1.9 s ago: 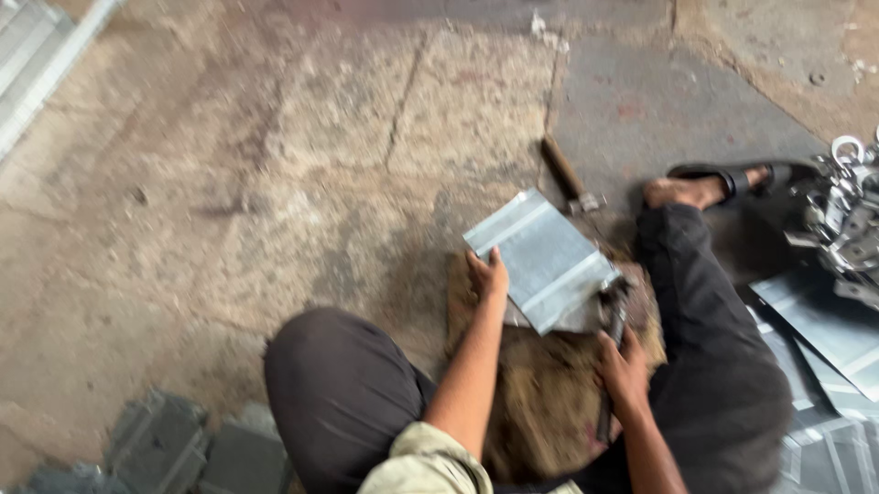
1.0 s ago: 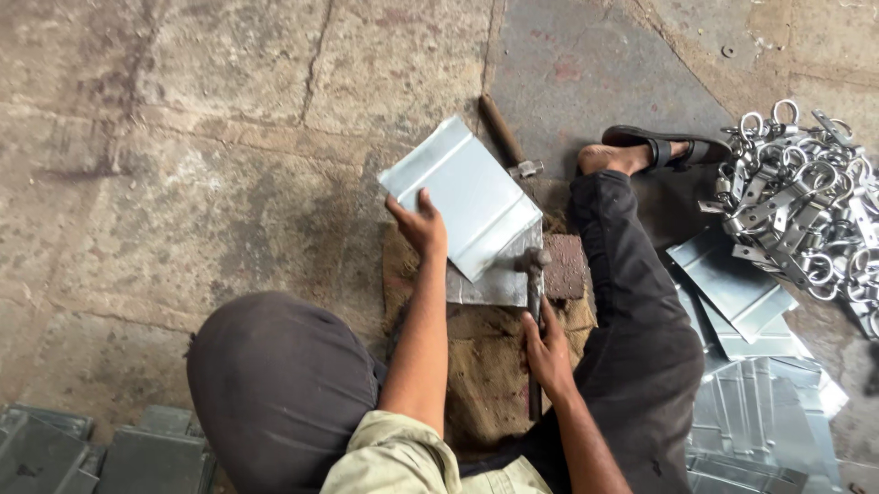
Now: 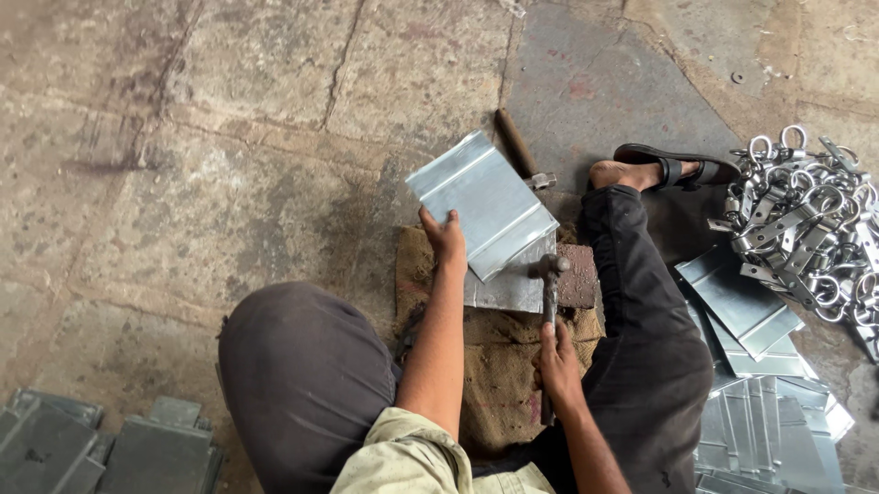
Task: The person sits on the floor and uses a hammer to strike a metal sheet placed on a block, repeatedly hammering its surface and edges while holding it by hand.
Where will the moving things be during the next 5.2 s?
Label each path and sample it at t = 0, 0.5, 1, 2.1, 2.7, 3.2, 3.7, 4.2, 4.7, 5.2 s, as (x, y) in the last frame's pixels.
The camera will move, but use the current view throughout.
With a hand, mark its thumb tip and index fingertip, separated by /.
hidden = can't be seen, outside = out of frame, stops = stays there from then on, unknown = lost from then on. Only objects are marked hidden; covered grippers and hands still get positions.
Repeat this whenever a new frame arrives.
ball-peen hammer with metal handle: (549, 316) (548, 324) (581, 305) (552, 307) (556, 301) (712, 336) (727, 293) (736, 287) (651, 273) (589, 282)
left hand: (453, 211)/(425, 200) (464, 206)/(441, 191) (459, 206)/(433, 197) (456, 209)/(438, 198) (452, 212)/(434, 205) (450, 214)/(429, 207) (450, 216)/(428, 208) (450, 216)/(425, 210) (453, 213)/(429, 202) (454, 212)/(428, 202)
right hand: (544, 328)/(544, 323) (543, 336)/(534, 343) (574, 341)/(563, 336) (551, 330)/(548, 336) (566, 318)/(557, 336) (653, 327)/(628, 326) (675, 317)/(642, 321) (683, 321)/(646, 321) (648, 320)/(621, 332) (587, 321)/(577, 336)

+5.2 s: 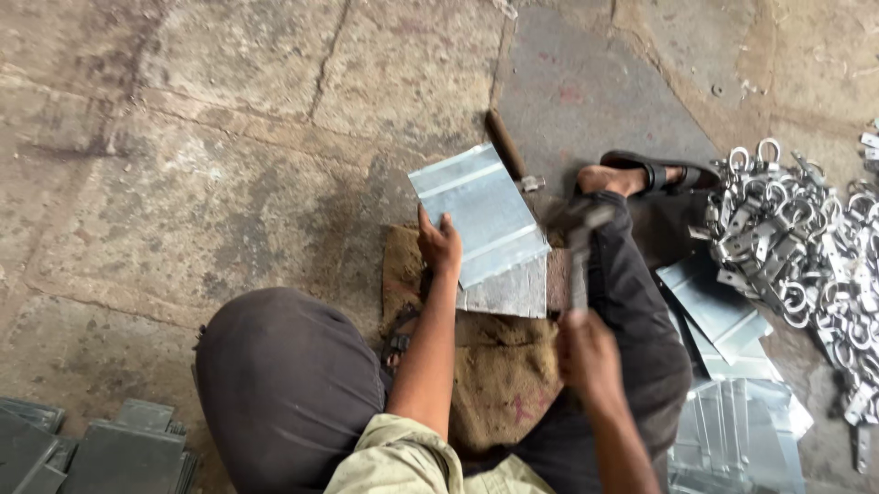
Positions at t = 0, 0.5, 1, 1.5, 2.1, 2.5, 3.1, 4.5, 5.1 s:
ribbed galvanized metal sheet: (479, 214) (476, 207) (477, 210) (475, 213) (483, 210) (475, 203) (479, 204) (561, 268) (518, 263)
ball-peen hammer with metal handle: (578, 281) (541, 307) (581, 309) (742, 419) (718, 393) (540, 298) (567, 298) (638, 323) (650, 329)
left hand: (443, 208)/(416, 197) (443, 207)/(416, 196) (440, 213)/(416, 203) (439, 213)/(415, 202) (443, 209)/(419, 198) (438, 207)/(417, 196) (439, 203)/(418, 190) (545, 284)/(568, 285) (511, 306)/(491, 300)
right hand: (576, 319)/(566, 333) (557, 334)/(548, 352) (584, 350)/(571, 343) (652, 391)/(635, 364) (625, 380)/(599, 358) (549, 345)/(533, 361) (554, 344)/(536, 360) (651, 343)/(612, 349) (648, 350)/(616, 360)

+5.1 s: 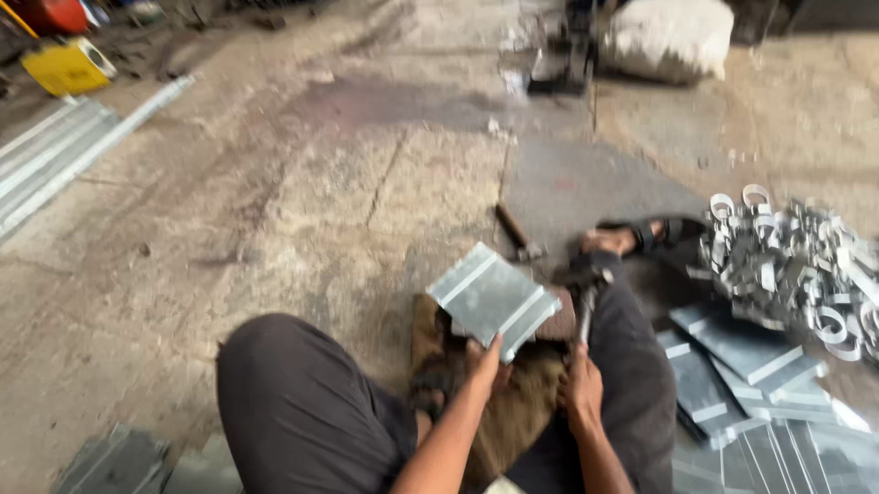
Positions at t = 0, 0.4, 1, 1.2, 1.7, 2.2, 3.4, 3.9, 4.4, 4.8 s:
ribbed galvanized metal sheet: (493, 301) (462, 297) (462, 298) (469, 306) (460, 317) (455, 313) (446, 310) stops
ball-peen hammer with metal handle: (585, 325) (574, 326) (568, 309) (566, 319) (529, 340) (531, 294) (507, 313) (522, 311) (541, 303) (536, 319)
left hand: (490, 336)/(479, 336) (431, 337)/(425, 338) (415, 309)/(415, 311) (426, 308)/(414, 308) (437, 319)/(402, 297) (431, 320)/(406, 290) (423, 316)/(406, 293) (423, 314)/(405, 291) stops
right hand: (585, 342)/(567, 360) (581, 353)/(566, 376) (571, 339)/(560, 358) (560, 352)/(551, 370) (533, 358)/(537, 378) (527, 315)/(539, 303) (516, 328)/(519, 308) (522, 337)/(531, 319) (534, 335)/(542, 317) (532, 348)/(543, 328)

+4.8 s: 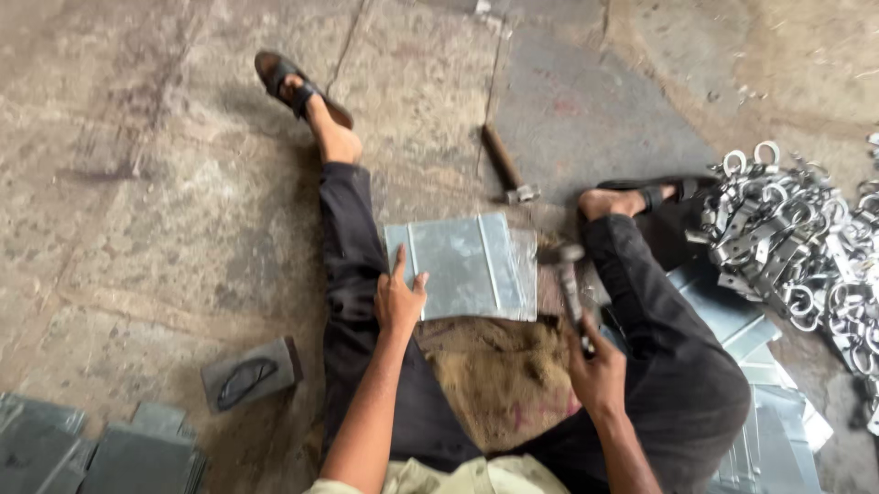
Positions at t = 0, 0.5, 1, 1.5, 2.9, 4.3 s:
ribbed galvanized metal sheet: (452, 266) (451, 262) (463, 264) (491, 277) (476, 283) (452, 223)
ball-peen hammer with metal handle: (573, 302) (565, 312) (587, 320) (582, 324) (577, 328) (568, 316)
left hand: (423, 271)/(397, 242) (421, 275)/(396, 245) (448, 320)/(420, 293) (458, 241)/(429, 206) (429, 317)/(449, 309) (426, 194)/(395, 174)
right hand: (567, 337)/(579, 312) (562, 341)/(573, 316) (580, 346)/(593, 327) (578, 343)/(583, 328) (581, 339)/(581, 328) (550, 355)/(553, 350)

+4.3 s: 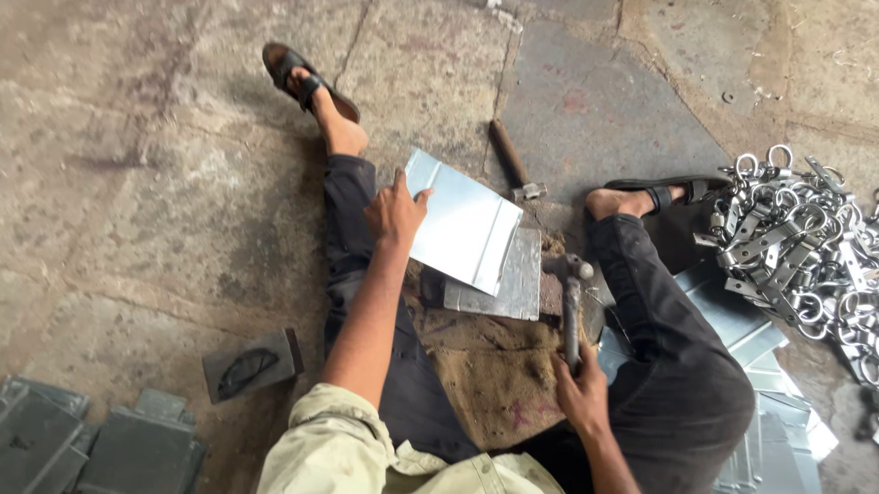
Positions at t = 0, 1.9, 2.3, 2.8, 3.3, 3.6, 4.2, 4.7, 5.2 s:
ribbed galvanized metal sheet: (456, 222) (458, 236) (457, 249) (457, 252) (452, 259) stops
ball-peen hammer with metal handle: (571, 318) (791, 370) (551, 306) (650, 332) (832, 411) (548, 302) (590, 276) (574, 262) (772, 322)
left hand: (430, 193)/(399, 171) (425, 208)/(396, 189) (424, 215)/(395, 195) (422, 223)/(393, 207) (418, 231)/(389, 215) (418, 235)/(389, 220) (416, 242)/(386, 230) (415, 245)/(385, 234) (423, 253)/(394, 225)
right hand: (552, 358)/(556, 352) (724, 416)/(670, 366) (557, 333)/(548, 352) (603, 339)/(581, 341) (787, 389)/(710, 368) (551, 329)/(544, 346) (579, 306)/(567, 315) (575, 292)/(564, 315) (708, 334)/(644, 325)

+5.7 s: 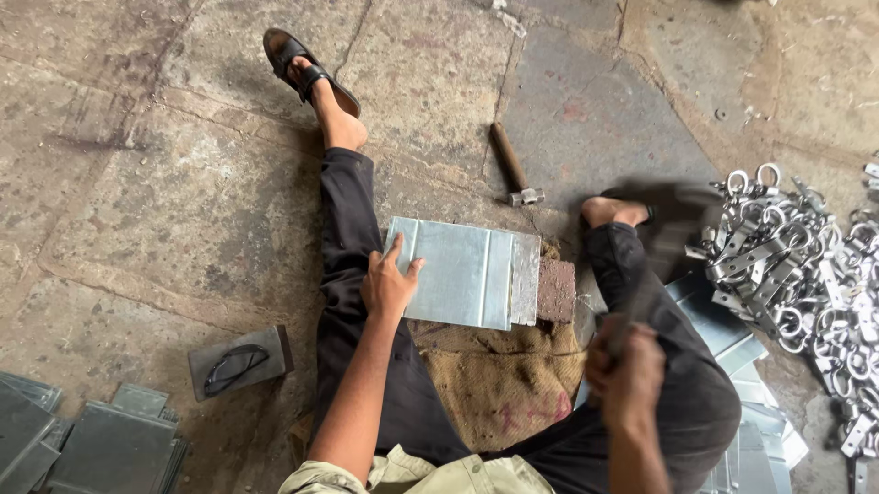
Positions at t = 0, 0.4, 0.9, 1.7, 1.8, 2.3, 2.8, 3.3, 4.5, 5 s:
ribbed galvanized metal sheet: (448, 273) (447, 274) (449, 271) (450, 272) (446, 267) (447, 275) (447, 267) (445, 268) (497, 287) (464, 261)
ball-peen hammer with metal handle: (640, 291) (541, 307) (587, 310) (568, 318) (629, 307) (559, 335) (560, 341) (669, 389) (575, 346) (573, 345)
left hand: (422, 262)/(396, 235) (423, 261)/(397, 234) (422, 264)/(397, 240) (424, 258)/(397, 232) (422, 261)/(397, 237) (422, 261)/(396, 238) (419, 260)/(392, 238) (418, 259)/(391, 236) (478, 341)/(485, 336) (449, 261)/(446, 244)
right hand: (630, 331)/(603, 340) (556, 329)/(540, 350) (575, 351)/(561, 351) (574, 354)/(558, 373) (624, 360)/(598, 375) (558, 366)/(547, 380) (559, 369)/(553, 378) (620, 381)/(606, 383) (592, 364)/(566, 382) (577, 364)/(560, 381)

